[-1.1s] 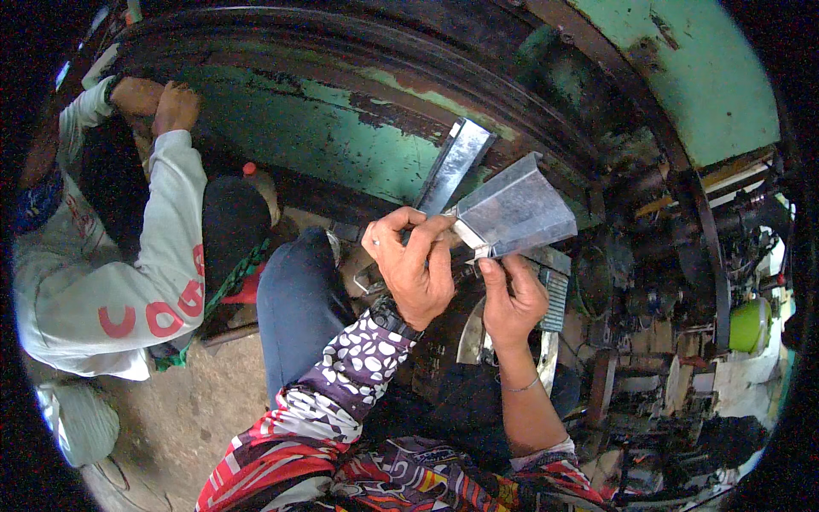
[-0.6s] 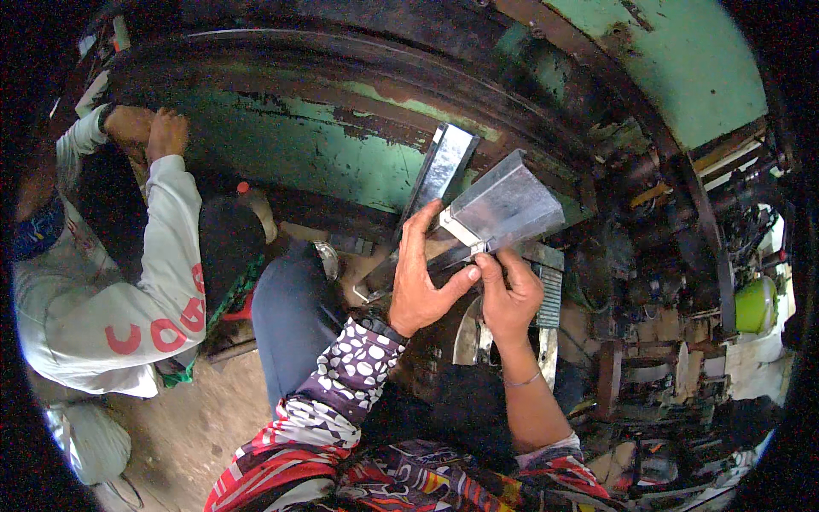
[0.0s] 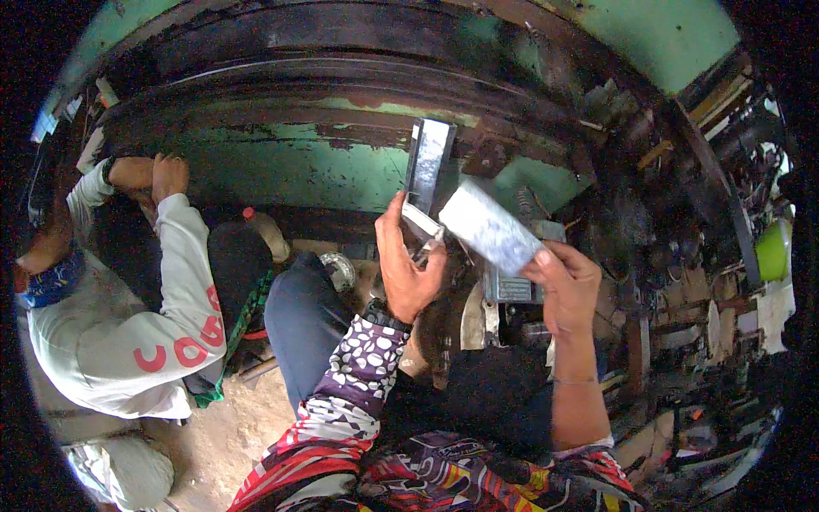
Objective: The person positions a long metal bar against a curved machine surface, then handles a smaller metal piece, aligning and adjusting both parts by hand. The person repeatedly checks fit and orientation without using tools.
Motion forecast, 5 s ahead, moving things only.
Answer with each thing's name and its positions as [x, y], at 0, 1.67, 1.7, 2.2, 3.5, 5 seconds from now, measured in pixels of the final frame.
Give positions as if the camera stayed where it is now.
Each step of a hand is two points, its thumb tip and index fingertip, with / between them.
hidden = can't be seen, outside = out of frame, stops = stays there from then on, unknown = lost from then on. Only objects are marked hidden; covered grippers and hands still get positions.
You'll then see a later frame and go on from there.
small bent sheet-metal piece: [490, 228] [506, 321] stops
long metal channel bar: [420, 233] [536, 190] [563, 198] hidden [437, 173] [518, 139]
long metal channel bar: [426, 179] [426, 179] [426, 179] [426, 179] [426, 182] [459, 154]
left hand: [434, 242]/[401, 194] [542, 220]/[565, 137] [567, 222]/[598, 129] unknown
right hand: [535, 256]/[532, 248] [570, 306]/[573, 288] [571, 306]/[575, 287] [577, 318]/[676, 234] [612, 328]/[632, 298] [594, 217]/[612, 187]

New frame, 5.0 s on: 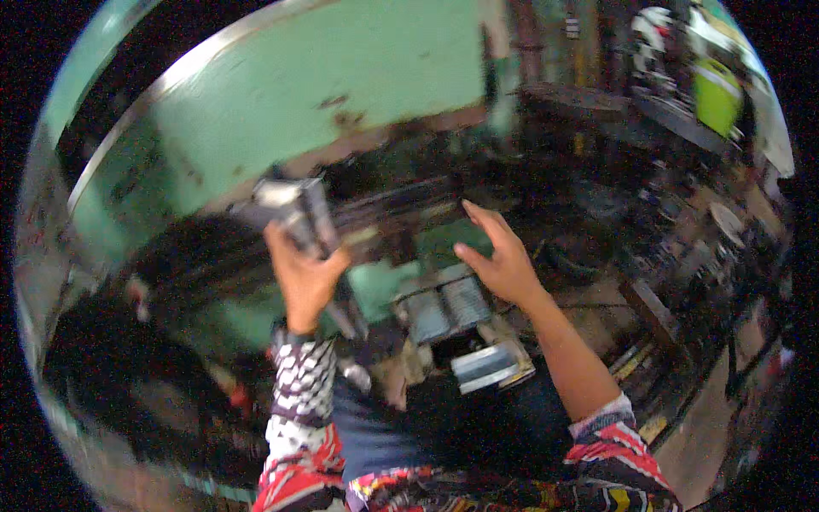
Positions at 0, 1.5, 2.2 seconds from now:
long metal channel bar: [307, 237] [334, 280] [371, 248]
long metal channel bar: [328, 250] [331, 308] [356, 264]
left hand: [343, 246]/[290, 216] [364, 273]/[341, 273] [397, 257]/[364, 237]
right hand: [465, 250]/[472, 202] [535, 185]/[537, 173] [550, 356]/[558, 347]

